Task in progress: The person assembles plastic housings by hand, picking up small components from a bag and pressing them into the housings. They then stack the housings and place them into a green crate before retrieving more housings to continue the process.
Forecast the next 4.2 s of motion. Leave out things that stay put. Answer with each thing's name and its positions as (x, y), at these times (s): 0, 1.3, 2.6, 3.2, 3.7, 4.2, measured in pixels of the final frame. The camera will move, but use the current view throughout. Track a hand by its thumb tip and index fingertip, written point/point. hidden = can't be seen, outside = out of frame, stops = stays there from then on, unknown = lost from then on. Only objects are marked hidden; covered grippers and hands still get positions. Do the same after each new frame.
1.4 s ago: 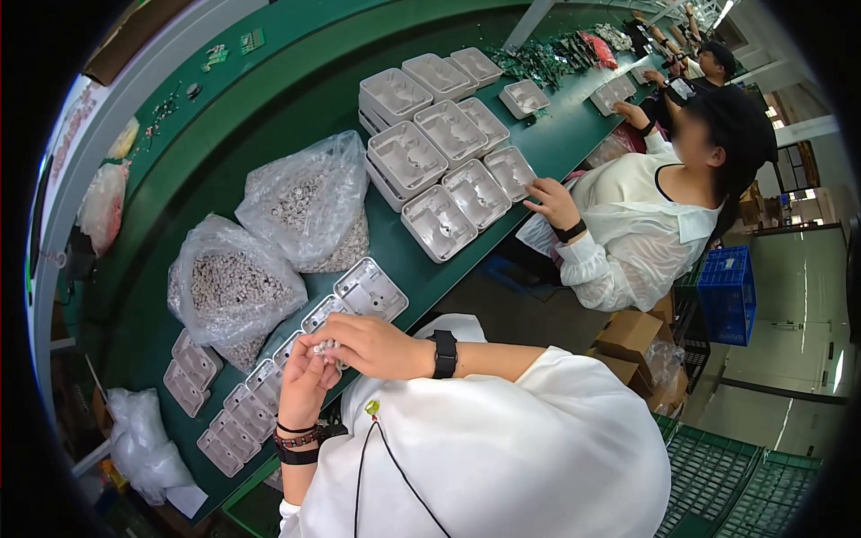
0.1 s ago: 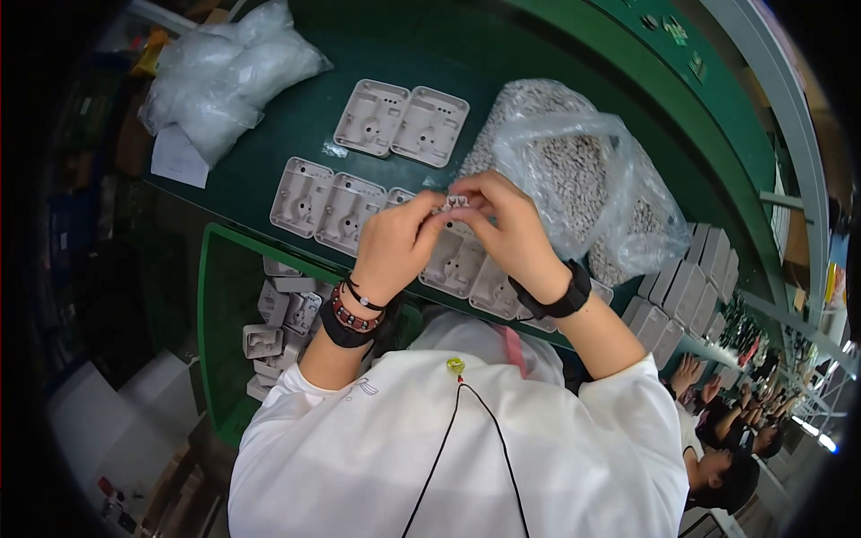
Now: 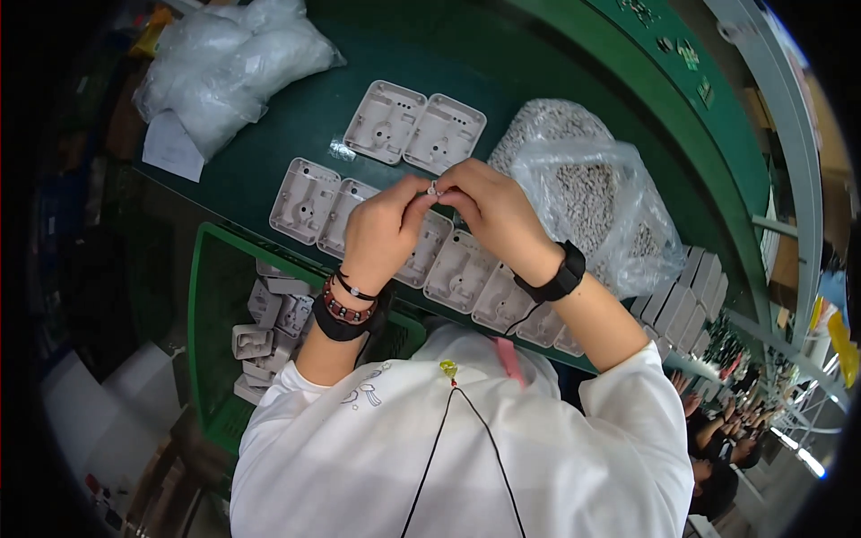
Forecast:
handful of small white plastic pegs: (433, 190) (355, 179) (376, 175) (436, 182) (438, 192) (321, 167)
left hand: (430, 200)/(427, 194) (370, 177)/(359, 172) (391, 170)/(391, 169) (425, 172)/(437, 184) (425, 174)/(433, 198) (328, 156)/(330, 156)
right hand: (450, 194)/(448, 185) (471, 122)/(470, 116) (456, 134)/(446, 119) (439, 191)/(443, 170) (434, 206)/(442, 191) (414, 96)/(414, 93)

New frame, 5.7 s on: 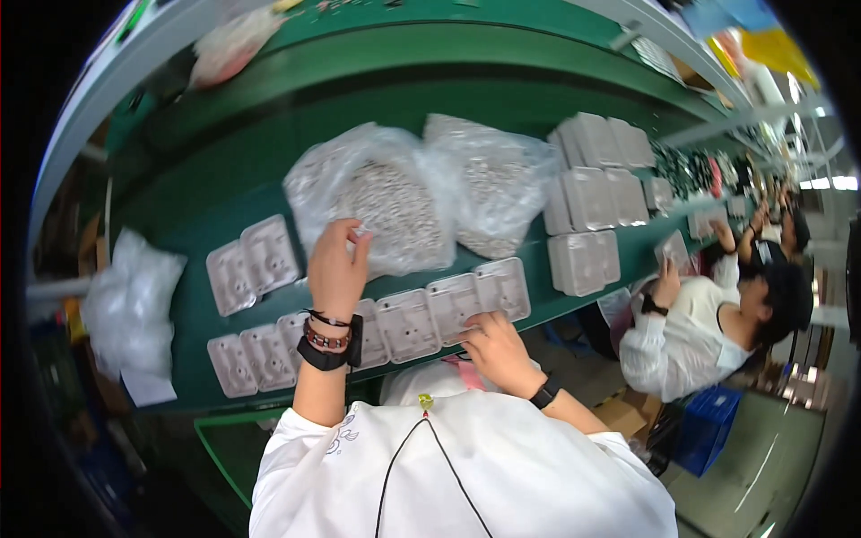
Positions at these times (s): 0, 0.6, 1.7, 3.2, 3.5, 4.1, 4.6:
handful of small grey plastic clips: hidden hidden (480, 178) hidden (562, 325) (538, 309) (532, 309)
left hand: (368, 242)/(358, 228) (225, 268)/(213, 256) (248, 274)/(246, 252) (547, 284)/(571, 287) (549, 290)/(568, 297) (525, 285)/(543, 285) (531, 286)/(544, 291)
right hand: (468, 348)/(461, 339) (498, 338)/(495, 330) (479, 175)/(482, 170) (550, 324)/(548, 316) (558, 330)/(560, 316) (561, 304)/(567, 286) (548, 327)/(545, 322)

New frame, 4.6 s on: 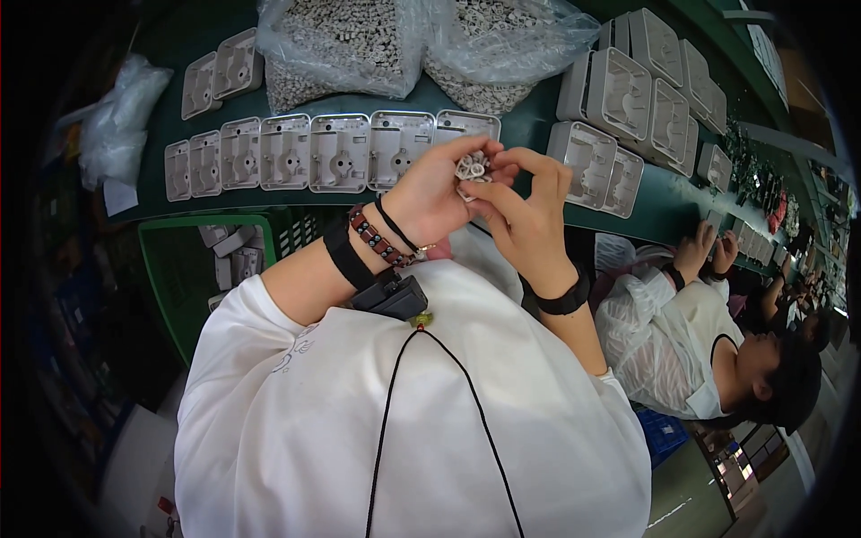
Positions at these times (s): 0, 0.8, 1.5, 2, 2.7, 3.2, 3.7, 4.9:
handful of small grey plastic clips: (471, 168) hidden hidden hidden (391, 187) (381, 208) (375, 193) hidden
left hand: (480, 136)/(498, 151) (443, 162)/(424, 156) (446, 176)/(430, 169) (443, 170)/(420, 163) (392, 149)/(413, 187) (401, 210)/(397, 207) (392, 190)/(391, 200) (385, 169)/(368, 172)
right hand: (483, 201)/(474, 185) (496, 172)/(495, 169) (468, 150)/(465, 146) (480, 152)/(467, 137) (396, 197)/(399, 180) (403, 210)/(402, 195) (398, 199)/(396, 188) (430, 140)/(411, 134)

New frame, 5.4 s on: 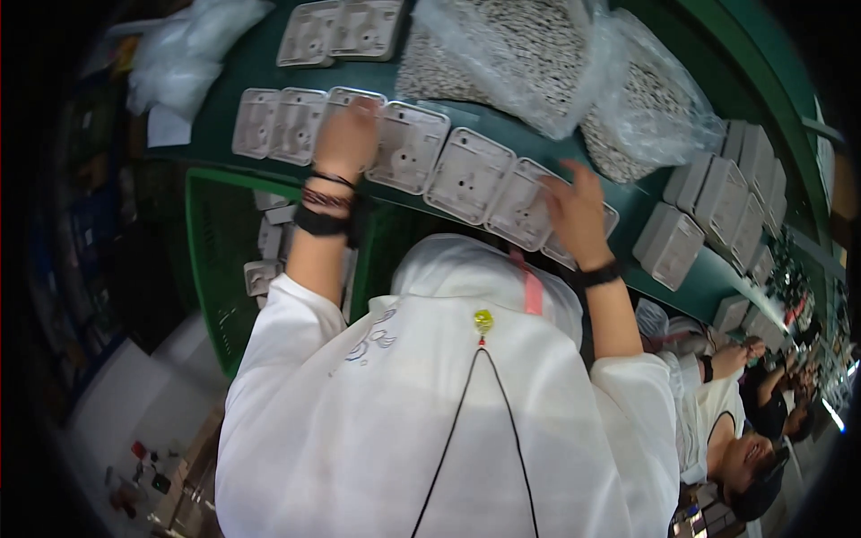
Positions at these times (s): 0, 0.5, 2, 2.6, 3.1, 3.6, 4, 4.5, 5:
grey plastic housing: (254, 122) (248, 119) (299, 124) stops
grey plastic housing: (296, 126) (286, 125) (351, 132) stops
grey plastic housing: (350, 114) (335, 126) (413, 138) stops
grey plastic housing: (406, 148) (391, 143) (477, 161) stops
grey plastic housing: (470, 176) (454, 170) (539, 187) stops
grey plastic housing: (525, 204) (515, 197) (587, 218) stops
grey plastic housing: (579, 233) (580, 219) (635, 229) stops
handful of small grey plastic clips: hidden hidden (527, 238) (515, 271) hidden hidden hidden (541, 243) (525, 227)
left hand: (374, 106)/(367, 107) (240, 120)/(232, 138) (555, 199)/(559, 237) (527, 276)/(517, 284) (514, 270)/(515, 278) (514, 259)/(519, 264) (524, 255)/(524, 258) (543, 233)/(534, 251) (508, 197)/(496, 200)
right hand: (554, 196)/(550, 180) (543, 224)/(561, 215) (542, 244)/(553, 228) (516, 289)/(530, 275) (576, 246)/(584, 233) (580, 239)/(585, 232) (587, 234)/(595, 233) (550, 240)/(554, 231) (557, 172)/(557, 166)

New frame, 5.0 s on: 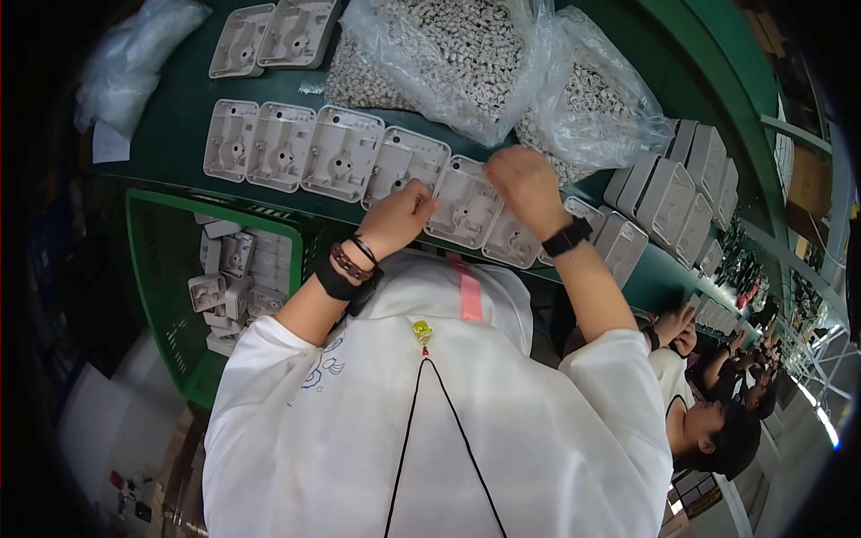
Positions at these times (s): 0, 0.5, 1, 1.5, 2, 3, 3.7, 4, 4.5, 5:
handful of small grey plastic clips: (452, 243) (436, 228) (420, 214) (407, 213) (394, 202) (365, 180) (337, 175) (323, 172) (298, 167) (273, 162)
left hand: (439, 207)/(426, 210) (436, 206)/(421, 196) (433, 215)/(433, 221) (412, 200)/(414, 213) (378, 174)/(366, 163) (365, 158)/(382, 173) (336, 155)/(342, 174) (321, 142)/(317, 148) (314, 145)/(309, 142) (241, 120)/(298, 120)
right hand: (489, 181)/(490, 175) (478, 174)/(468, 169) (435, 235)/(428, 221) (426, 209)/(426, 200) (406, 144)/(406, 139) (390, 188)/(387, 174) (350, 174)/(349, 159) (353, 133)/(347, 126) (350, 120)/(346, 120) (284, 166)/(268, 152)

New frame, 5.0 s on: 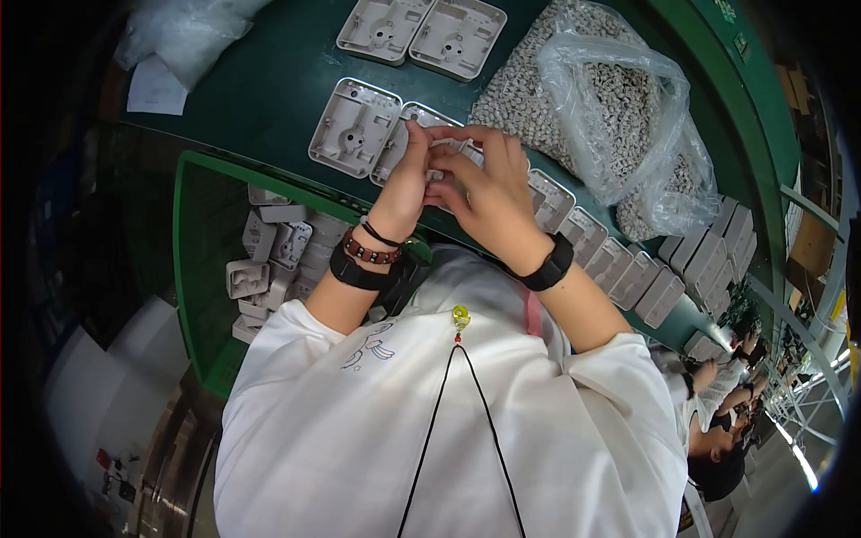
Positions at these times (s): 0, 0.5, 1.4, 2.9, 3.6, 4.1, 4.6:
handful of small grey plastic clips: (435, 176) (448, 175) hidden hidden (443, 173) (541, 170) (507, 127)
left hand: (411, 118)/(462, 138) (444, 155)/(459, 176) (391, 127)/(376, 118) (332, 121)/(328, 116) (442, 125)/(460, 124) (556, 147)/(554, 159) (509, 118)/(501, 130)
right hand: (453, 185)/(442, 167) (456, 166)/(459, 164) (432, 122)/(425, 118) (365, 92)/(364, 90) (472, 184)/(477, 161) (537, 187)/(553, 177) (523, 134)/(527, 121)

